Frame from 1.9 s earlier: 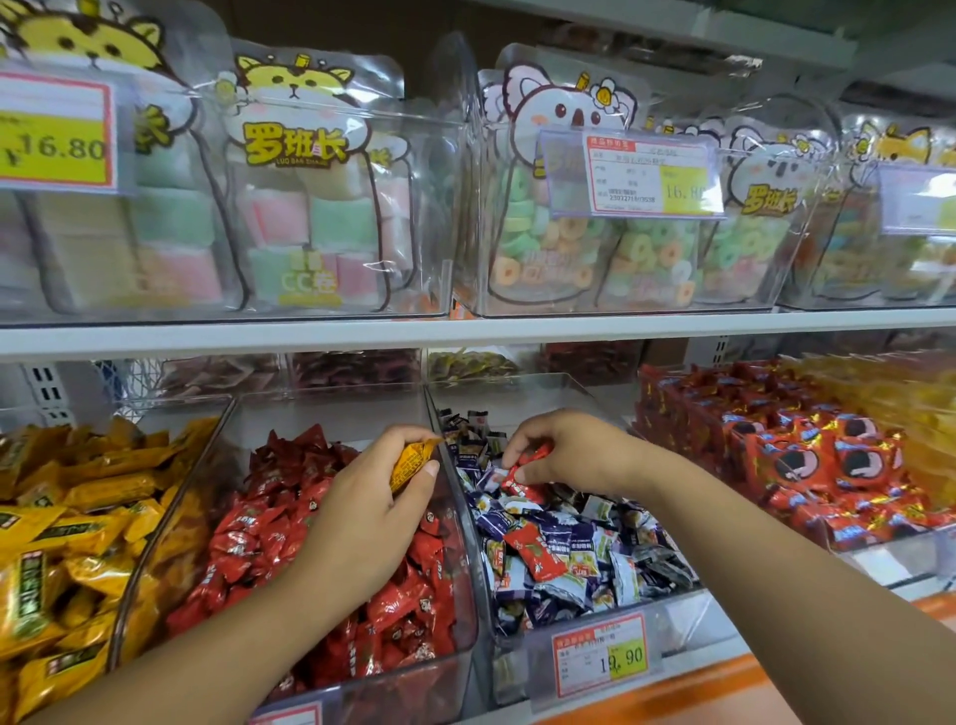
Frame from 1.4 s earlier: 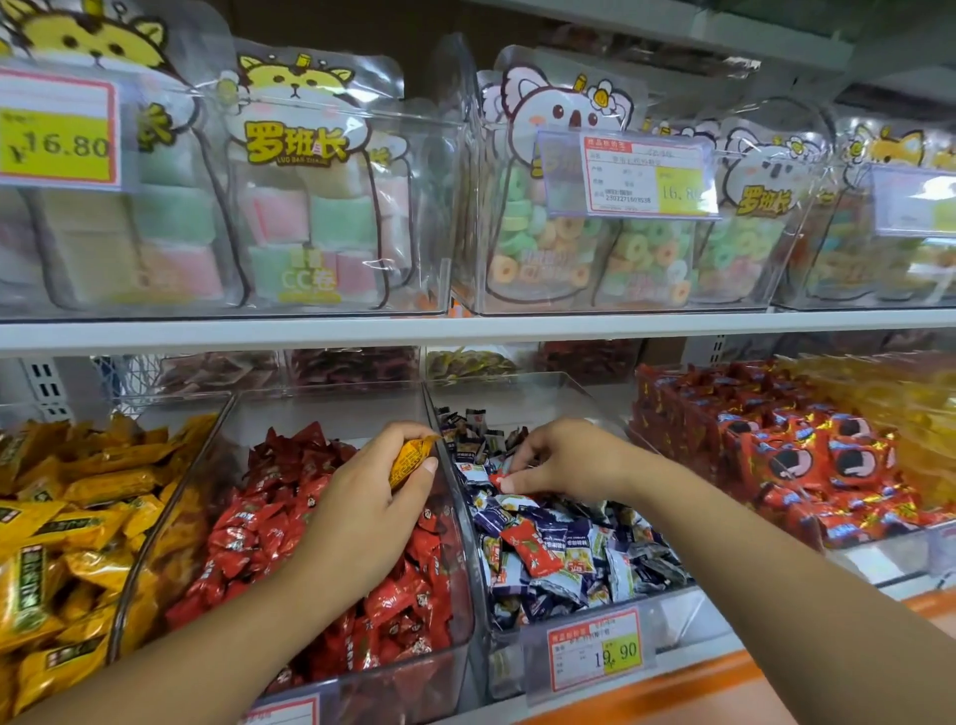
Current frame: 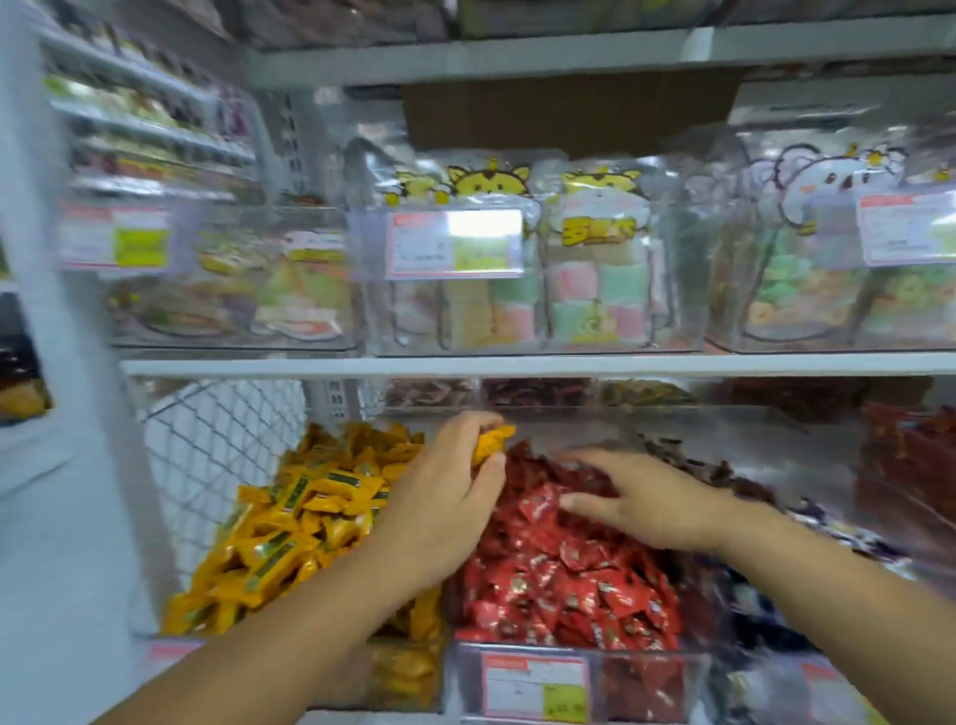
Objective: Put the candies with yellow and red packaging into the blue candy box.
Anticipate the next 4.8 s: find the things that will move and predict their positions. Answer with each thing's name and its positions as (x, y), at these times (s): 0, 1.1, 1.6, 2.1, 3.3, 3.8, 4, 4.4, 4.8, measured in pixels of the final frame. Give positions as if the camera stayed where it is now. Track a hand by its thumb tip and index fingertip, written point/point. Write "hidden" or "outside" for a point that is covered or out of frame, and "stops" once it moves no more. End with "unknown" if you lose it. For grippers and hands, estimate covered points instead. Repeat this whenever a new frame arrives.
handful of blue and white candies: (807, 578) (807, 578) (807, 578) (735, 497) (733, 562) (719, 611) (717, 600) (748, 503) (780, 501)
left hand: (499, 448)/(501, 420) (723, 568)/(723, 496) (729, 577)/(729, 520) (720, 572)/(720, 528) stops
right hand: (554, 497)/(545, 446) (721, 606)/(672, 538) (735, 609)/(684, 550) (714, 519)/(706, 496) (755, 574)/(726, 562) (731, 651)/(669, 578) (708, 639)/(675, 589) (707, 539)/(705, 512) (779, 471)/(754, 430)

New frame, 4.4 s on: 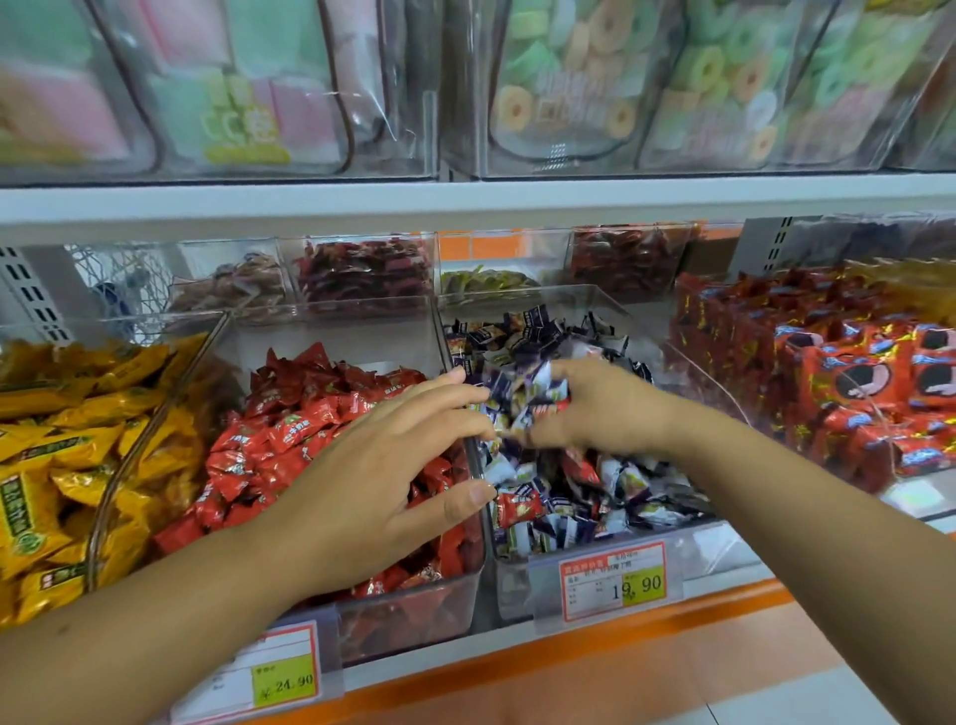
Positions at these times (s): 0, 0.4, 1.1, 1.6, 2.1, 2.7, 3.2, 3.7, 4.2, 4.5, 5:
red wrapped candy: (580, 468) (580, 468) (550, 455) (529, 446) hidden hidden (496, 325) hidden hidden hidden hidden
red wrapped candy: (518, 507) (518, 507) (518, 507) (518, 507) (518, 507) (545, 523) hidden hidden hidden hidden hidden
handful of blue and white candies: (530, 396) (552, 392) (552, 392) (552, 392) (552, 392) (552, 392) (552, 392) (552, 392) (525, 497) (536, 381) (544, 492)
left hand: (495, 484)/(512, 431) (500, 486)/(513, 430) (498, 484)/(511, 429) (498, 481)/(511, 427) (494, 487)/(509, 423) (496, 482)/(510, 422) (500, 485)/(514, 408) (495, 483)/(513, 405) (496, 485)/(510, 413) (496, 486)/(514, 411) (499, 488)/(520, 410)
right hand: (511, 437)/(512, 407) (589, 353)/(569, 309) (544, 491)/(527, 465) (516, 456)/(500, 461) (522, 512)/(504, 491) (556, 518)/(514, 507) (477, 337)/(473, 332) (567, 475)/(536, 458) (547, 503)/(498, 457) (509, 393)/(507, 372) (603, 461)/(591, 440)

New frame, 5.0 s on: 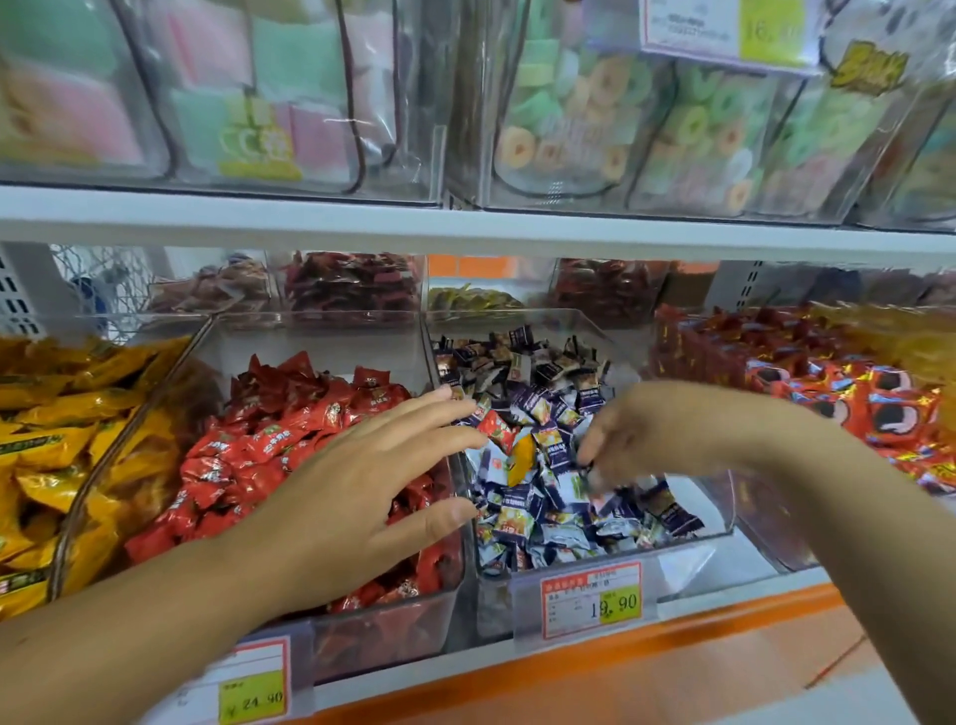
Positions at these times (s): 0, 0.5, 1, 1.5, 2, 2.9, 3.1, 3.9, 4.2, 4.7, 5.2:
yellow wrapped candy: (520, 459) (516, 468) (462, 389) (391, 379) (199, 331) (3, 433) stops
handful of blue and white candies: (550, 471) (550, 471) (550, 471) (550, 471) (550, 471) (550, 471) (508, 507) (541, 450) (541, 450) (508, 512) (548, 366)
left hand: (481, 505)/(504, 429) (479, 508)/(502, 429) (468, 437)/(454, 354) (411, 395)/(417, 371) (228, 344)/(238, 312) (465, 487)/(488, 391) (480, 492)/(502, 421) (478, 501)/(503, 429) stops
right hand: (581, 483)/(570, 461) (514, 482)/(503, 460) (472, 389)/(467, 378) (487, 444)/(492, 430) (397, 391)/(393, 363) (530, 566)/(490, 457) (529, 559)/(476, 448) (563, 411)/(538, 383) (539, 558)/(512, 459) (526, 565)/(534, 532) (507, 387)/(529, 348)

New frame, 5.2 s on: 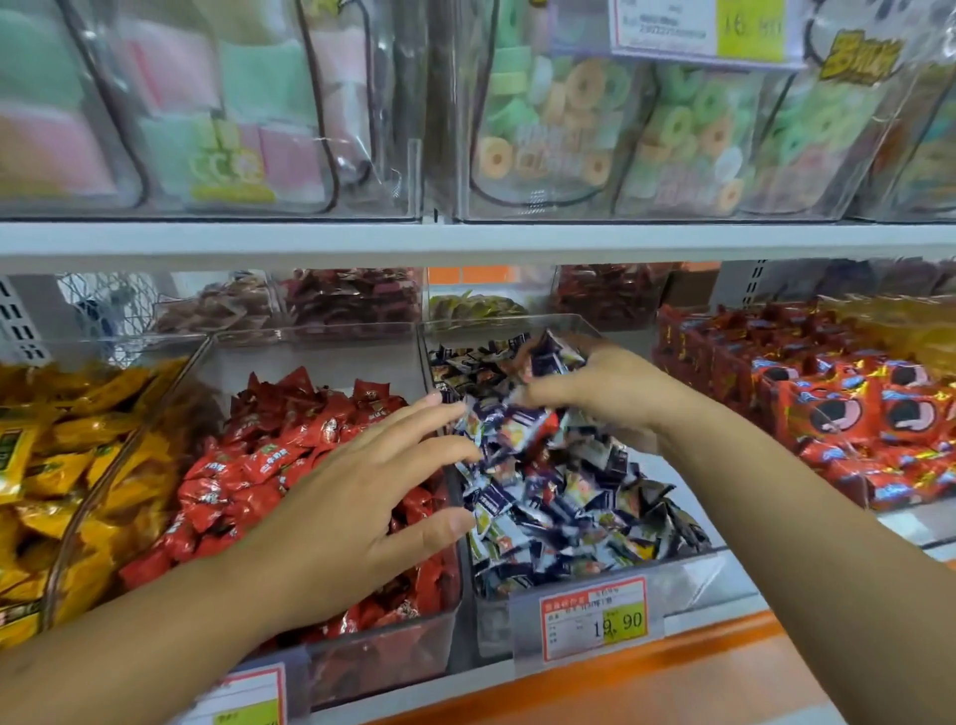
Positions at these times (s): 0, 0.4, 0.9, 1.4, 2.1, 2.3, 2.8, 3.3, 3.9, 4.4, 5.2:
bunch of red wrapped candies: hidden (549, 433) (556, 460) (540, 443) (520, 423) (501, 438) (589, 467) (548, 511) (617, 483) (369, 407) hidden
red wrapped candy: hidden (500, 529) (500, 529) (500, 529) (500, 529) (500, 529) (500, 529) (512, 528) (556, 490) hidden hidden
handful of blue and white candies: (545, 374) (561, 519) (561, 519) (561, 519) (561, 519) (561, 519) (561, 519) (561, 519) (561, 519) (561, 519) (533, 486)
left hand: (474, 520)/(498, 447) (476, 521)/(499, 443) (474, 517)/(498, 439) (476, 518)/(499, 443) (476, 516)/(496, 442) (477, 512)/(496, 443) (532, 518)/(529, 499) (530, 550)/(517, 491) (570, 503)/(566, 489) (258, 410)/(260, 357) (475, 489)/(492, 410)
right hand: (504, 397)/(527, 355) (577, 389)/(558, 367) (556, 445)/(533, 427) (500, 454)/(492, 454) (512, 380)/(487, 350) (483, 399)/(473, 383) (538, 438)/(549, 437) (511, 489)/(498, 464) (564, 450)/(559, 431) (353, 352)/(350, 321) (557, 510)/(514, 464)

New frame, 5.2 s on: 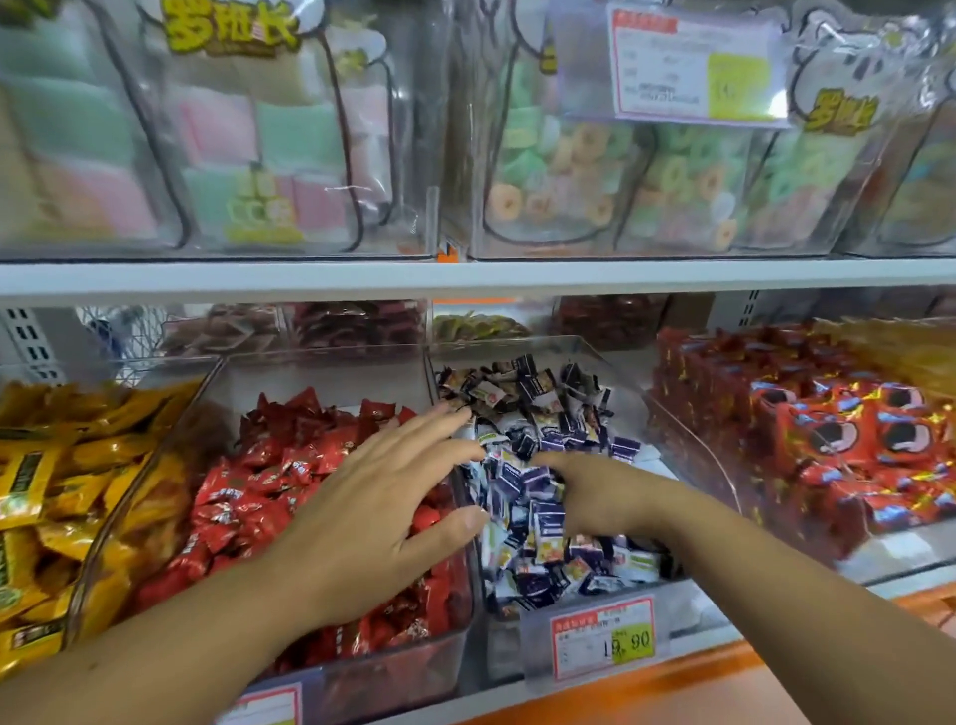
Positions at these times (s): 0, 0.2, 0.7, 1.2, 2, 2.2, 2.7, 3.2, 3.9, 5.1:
red wrapped candy: hidden hidden hidden hidden hidden (573, 443) (592, 446) (556, 456) (569, 431) hidden
handful of blue and white candies: (538, 508) (564, 419) (550, 508) (550, 508) (550, 508) (550, 508) (550, 508) (550, 508) (550, 508) (570, 410)
left hand: (484, 513)/(498, 434) (489, 509)/(499, 438) (481, 518)/(491, 438) (484, 515)/(499, 433) (482, 512)/(494, 438) (478, 512)/(488, 440) (480, 510)/(487, 439) (480, 516)/(490, 433) (482, 538)/(492, 426) (482, 541)/(493, 447)
right hand: (561, 532)/(518, 486) (539, 435)/(540, 388) (570, 464)/(551, 462) (522, 422)/(506, 413) (587, 446)/(571, 434) (580, 453)/(570, 436) (563, 466)/(561, 445) (536, 477)/(527, 463) (551, 459)/(550, 450) (550, 407)/(562, 387)

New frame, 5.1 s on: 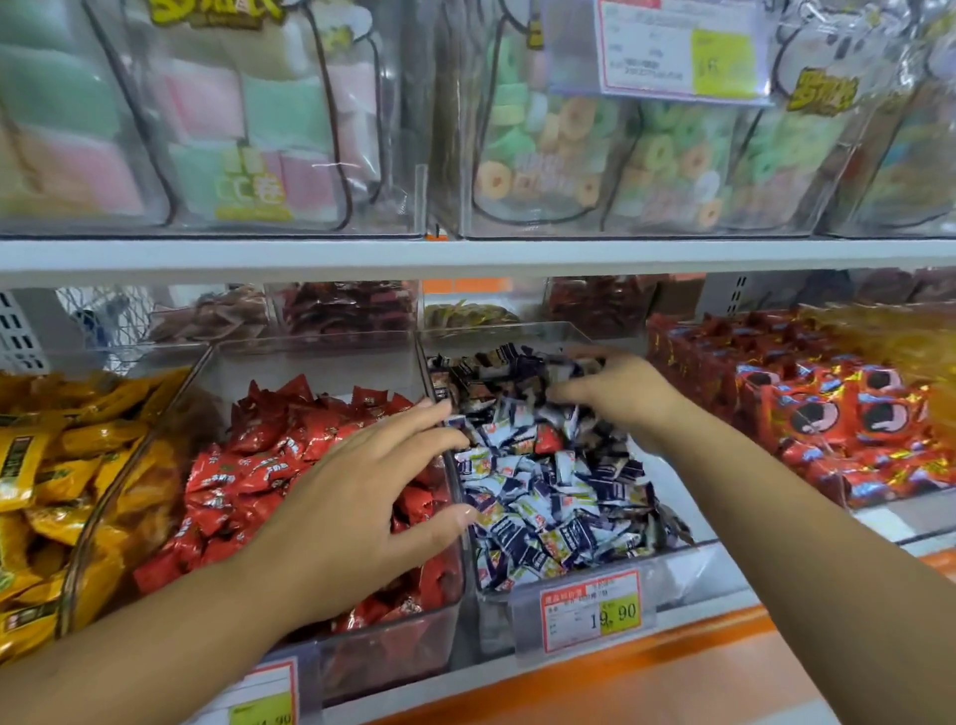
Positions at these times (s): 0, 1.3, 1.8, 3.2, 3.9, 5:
handful of blue and white candies: (560, 389) (542, 470) (542, 470) (534, 371) (499, 523) (544, 425)
right hand: (542, 391)/(553, 371) (555, 418)/(528, 363) (552, 442)/(544, 432) (513, 396)/(550, 398) (519, 582)/(458, 527) (583, 380)/(577, 330)

